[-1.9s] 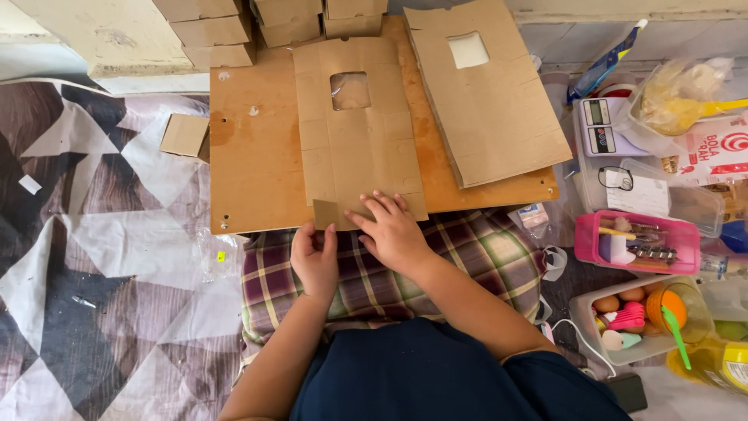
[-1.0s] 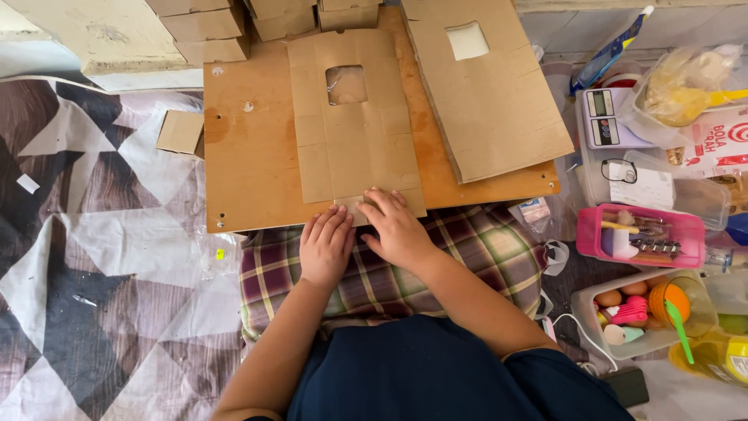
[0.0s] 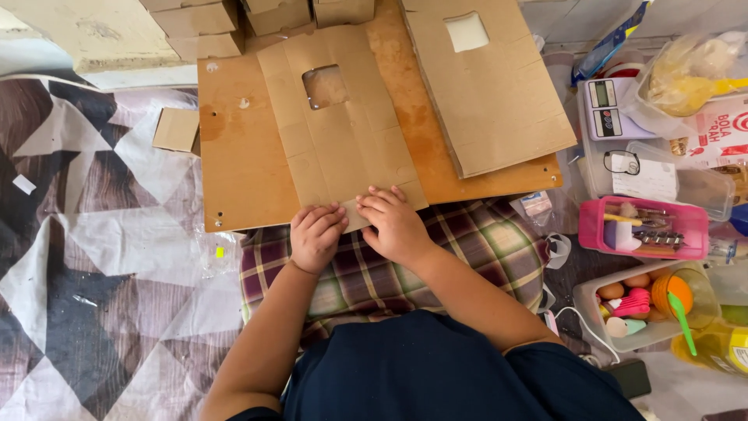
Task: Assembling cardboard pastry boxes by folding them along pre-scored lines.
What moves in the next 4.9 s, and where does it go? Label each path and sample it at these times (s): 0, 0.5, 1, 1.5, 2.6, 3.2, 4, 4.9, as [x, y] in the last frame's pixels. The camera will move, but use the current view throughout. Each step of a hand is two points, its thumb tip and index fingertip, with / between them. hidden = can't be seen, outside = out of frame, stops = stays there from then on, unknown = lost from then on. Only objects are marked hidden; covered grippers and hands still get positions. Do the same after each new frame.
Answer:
left hand: [346, 222]/[350, 223] [347, 221]/[348, 224] [352, 225]/[347, 221] [356, 227]/[345, 220] [344, 207]/[330, 198] [314, 208]/[316, 200] [388, 225]/[391, 200] [381, 233]/[380, 199]
right hand: [363, 229]/[358, 210] [363, 227]/[359, 210] [361, 227]/[358, 208] [360, 226]/[358, 207] [367, 224]/[361, 181] [367, 223]/[360, 188] [414, 235]/[438, 198] [383, 242]/[390, 197]

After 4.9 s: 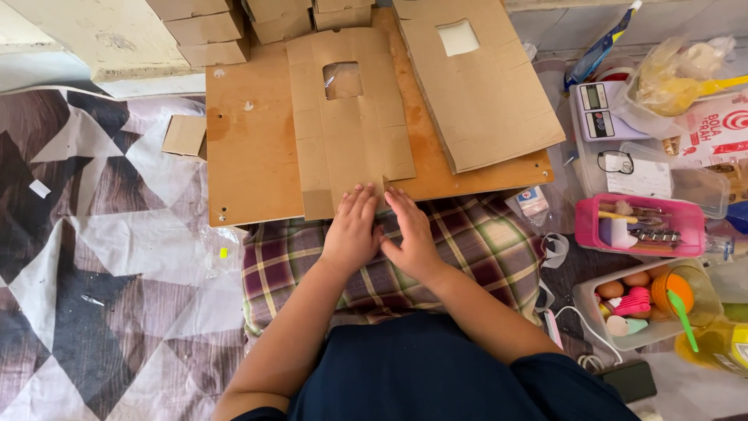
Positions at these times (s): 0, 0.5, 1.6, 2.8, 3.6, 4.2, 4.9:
brown cardboard pastry box blank with window: [349, 120] [351, 121] [349, 120] [352, 123] [346, 130] [350, 133] [361, 162]
left hand: [380, 230]/[378, 197] [374, 221]/[374, 201] [370, 209]/[373, 205] [369, 210]/[371, 208] [364, 224]/[353, 190] [369, 228]/[385, 203] [327, 196]/[340, 186]
right hand: [381, 237]/[387, 193] [381, 240]/[376, 202] [394, 226]/[390, 198] [388, 204]/[391, 203] [396, 213]/[386, 180] [399, 217]/[386, 177] [403, 239]/[407, 239]

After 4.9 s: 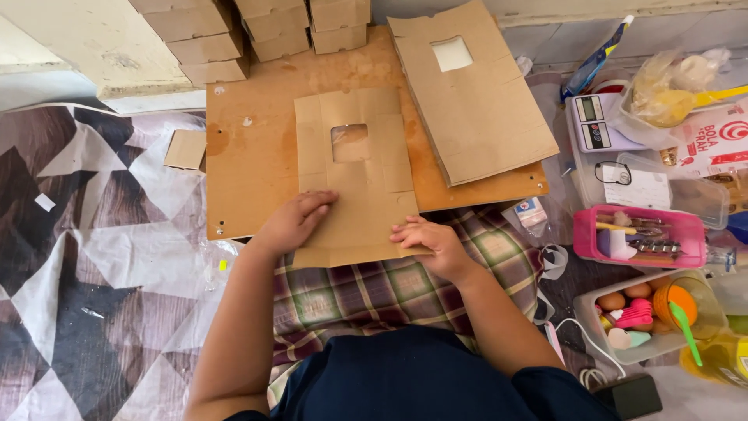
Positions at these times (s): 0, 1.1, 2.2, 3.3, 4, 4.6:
brown cardboard pastry box blank with window: [356, 174] [348, 172] [353, 155] [351, 146] [358, 158] [359, 157]
left hand: [323, 208]/[337, 198] [336, 207]/[298, 189] [297, 199]/[296, 187] [313, 215]/[284, 197] [316, 227]/[309, 224] [329, 201]/[339, 189]
right hand: [398, 250]/[402, 250] [380, 191]/[417, 144] [404, 182]/[406, 176] [339, 206]/[337, 177] [350, 218]/[342, 194] [349, 219]/[344, 194]

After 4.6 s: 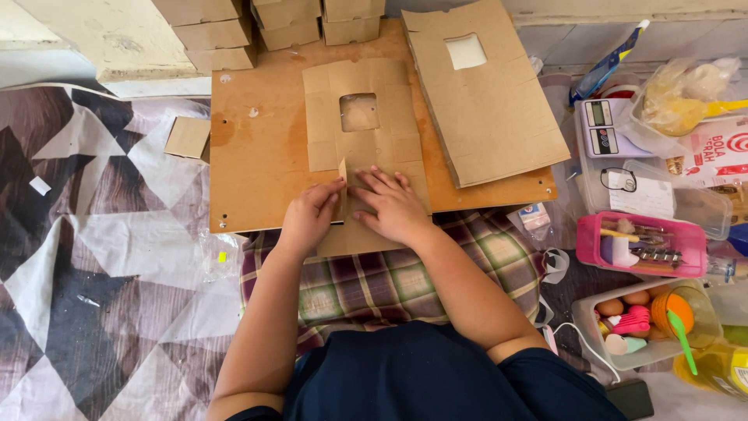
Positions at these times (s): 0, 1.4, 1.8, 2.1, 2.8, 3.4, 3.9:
left hand: [334, 198]/[344, 187] [338, 180]/[337, 169] [342, 212]/[337, 164] [341, 221]/[337, 163] [341, 181]/[337, 171] [343, 161]/[335, 162] [344, 210]/[340, 157]

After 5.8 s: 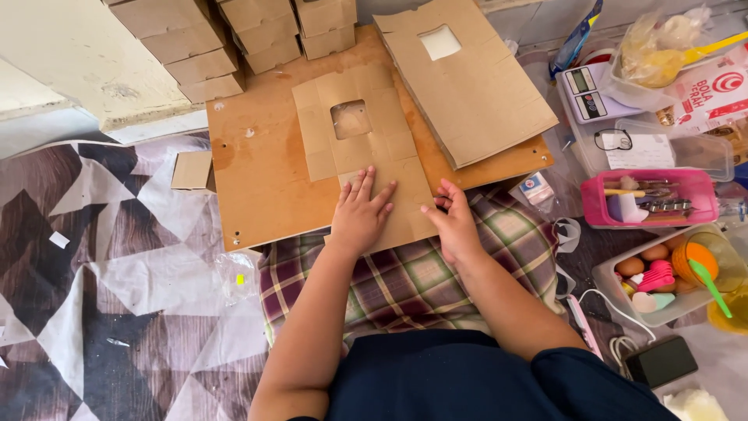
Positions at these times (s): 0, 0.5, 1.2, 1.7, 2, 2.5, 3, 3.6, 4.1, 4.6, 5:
left hand: [393, 206]/[393, 183] [392, 208]/[396, 187] [373, 206]/[373, 172] [379, 209]/[380, 183] [380, 210]/[380, 184] [379, 208]/[379, 182] [378, 207]/[378, 181] [378, 208]/[378, 182] [377, 208]/[378, 182] [377, 208]/[377, 181] [383, 218]/[364, 170]
right hand: [423, 210]/[445, 182] [411, 204]/[410, 176] [384, 215]/[378, 199] [399, 192]/[396, 190] [394, 172]/[392, 170] [395, 187]/[395, 186] [400, 204]/[400, 201] [407, 207]/[402, 199] [412, 209]/[404, 215] [407, 198]/[405, 187] [389, 211]/[393, 166]

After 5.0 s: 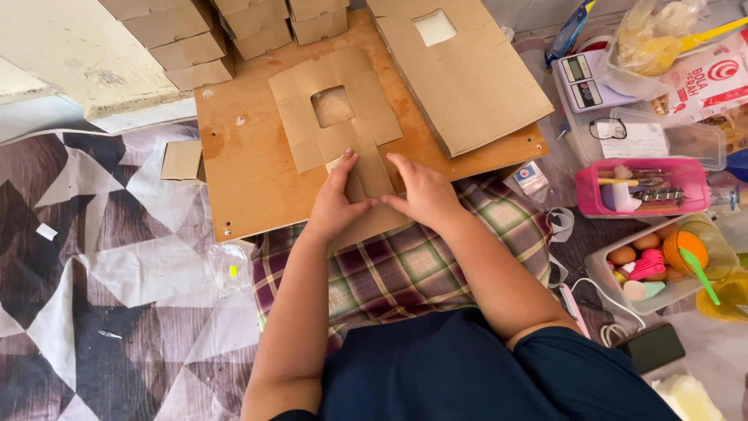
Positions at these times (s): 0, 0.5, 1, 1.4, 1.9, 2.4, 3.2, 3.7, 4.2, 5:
brown cardboard pastry box blank with window: [349, 149] [342, 150] [346, 154] [367, 173] [366, 185] [365, 188] [363, 199] [370, 208] [372, 206] [355, 137]
left hand: [376, 206]/[357, 157] [319, 216]/[324, 177] [339, 205]/[332, 196] [339, 205]/[335, 203] [321, 191]/[309, 171] [367, 209]/[362, 188] [321, 218]/[334, 205] [328, 220]/[348, 199] [333, 228]/[348, 200] [337, 185]/[313, 170]
right hand: [383, 199]/[387, 153] [405, 188]/[386, 169] [397, 192]/[394, 187] [396, 159]/[384, 151] [393, 181]/[384, 172] [393, 185]/[382, 176] [425, 210]/[390, 183] [407, 205]/[390, 194] [409, 193]/[393, 192] [386, 177]/[412, 153]

